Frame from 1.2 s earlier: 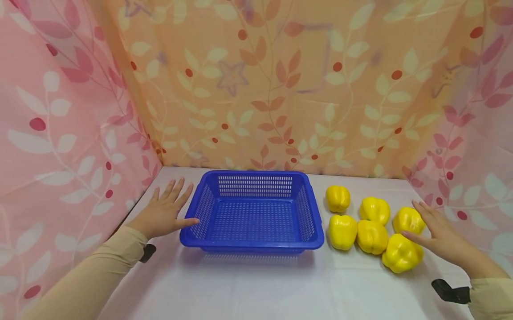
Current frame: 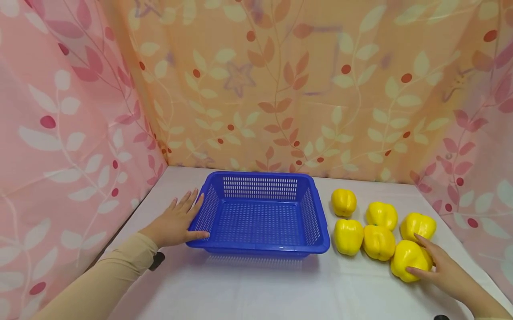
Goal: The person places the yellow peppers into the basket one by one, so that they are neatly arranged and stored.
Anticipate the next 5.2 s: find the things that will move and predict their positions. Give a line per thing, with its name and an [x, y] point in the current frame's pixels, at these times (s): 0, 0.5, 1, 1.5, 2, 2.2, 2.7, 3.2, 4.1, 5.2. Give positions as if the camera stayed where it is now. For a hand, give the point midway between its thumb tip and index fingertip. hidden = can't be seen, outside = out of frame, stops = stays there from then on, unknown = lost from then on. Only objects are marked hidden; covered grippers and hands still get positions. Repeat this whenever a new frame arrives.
yellow bell pepper: [410, 261] [411, 260] [410, 259] [411, 256] [414, 250] [413, 246] [416, 235] [400, 218] [361, 197] [317, 184]
right hand: [413, 251] [414, 256] [413, 257] [418, 258] [421, 251] [420, 247] [422, 237] [406, 218] [365, 195] [320, 182]

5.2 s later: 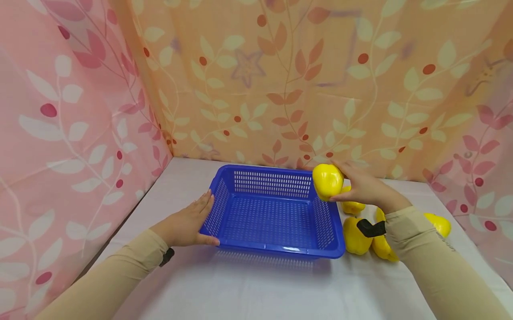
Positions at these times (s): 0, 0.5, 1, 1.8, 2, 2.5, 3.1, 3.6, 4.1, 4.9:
yellow bell pepper: [328, 181] [305, 179] [285, 179] [257, 188] [255, 188] [253, 190] [247, 201] [248, 204] [246, 203] [245, 198]
right hand: [330, 179] [306, 178] [283, 179] [258, 187] [256, 187] [253, 189] [247, 200] [249, 201] [247, 201] [246, 196]

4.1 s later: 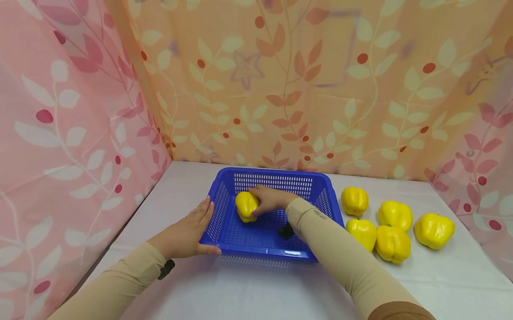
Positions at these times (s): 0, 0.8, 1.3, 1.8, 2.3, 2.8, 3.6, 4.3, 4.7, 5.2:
right hand: [248, 203] [247, 199] [248, 197] [252, 190] [260, 182] [277, 180] [314, 175] [376, 180] [395, 187] [415, 197]

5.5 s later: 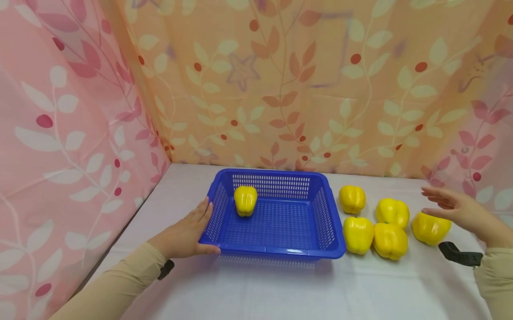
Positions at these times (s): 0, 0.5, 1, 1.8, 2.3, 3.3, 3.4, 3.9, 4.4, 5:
yellow bell pepper: [431, 228] [431, 228] [431, 228] [431, 228] [432, 227] [430, 227] [429, 226] [429, 217] [417, 207] [402, 194]
right hand: [423, 200] [437, 209] [444, 215] [440, 220] [439, 223] [438, 224] [438, 222] [438, 213] unknown

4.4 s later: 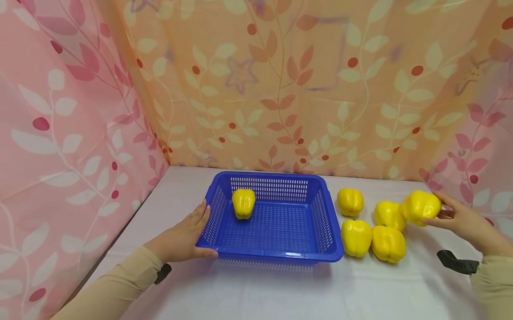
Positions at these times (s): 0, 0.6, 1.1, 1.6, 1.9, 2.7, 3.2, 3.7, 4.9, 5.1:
yellow bell pepper: [413, 209] [399, 196] [379, 186] [361, 181] [347, 180] [318, 183] [304, 185] [292, 187] [272, 194] [272, 194]

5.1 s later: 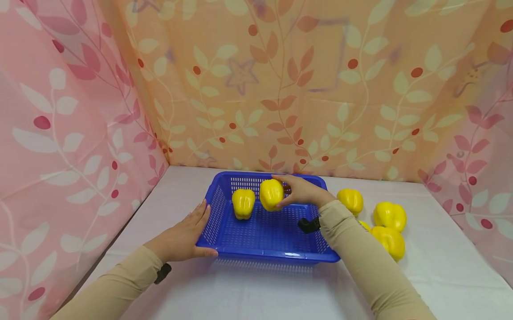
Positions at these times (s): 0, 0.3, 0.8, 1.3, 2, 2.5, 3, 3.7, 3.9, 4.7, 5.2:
yellow bell pepper: [272, 195] [271, 199] [271, 203] stops
right hand: [272, 192] [271, 195] [271, 200] [271, 204] [273, 204] [273, 204] [273, 203] [273, 200] [273, 197] [281, 188] [294, 181]

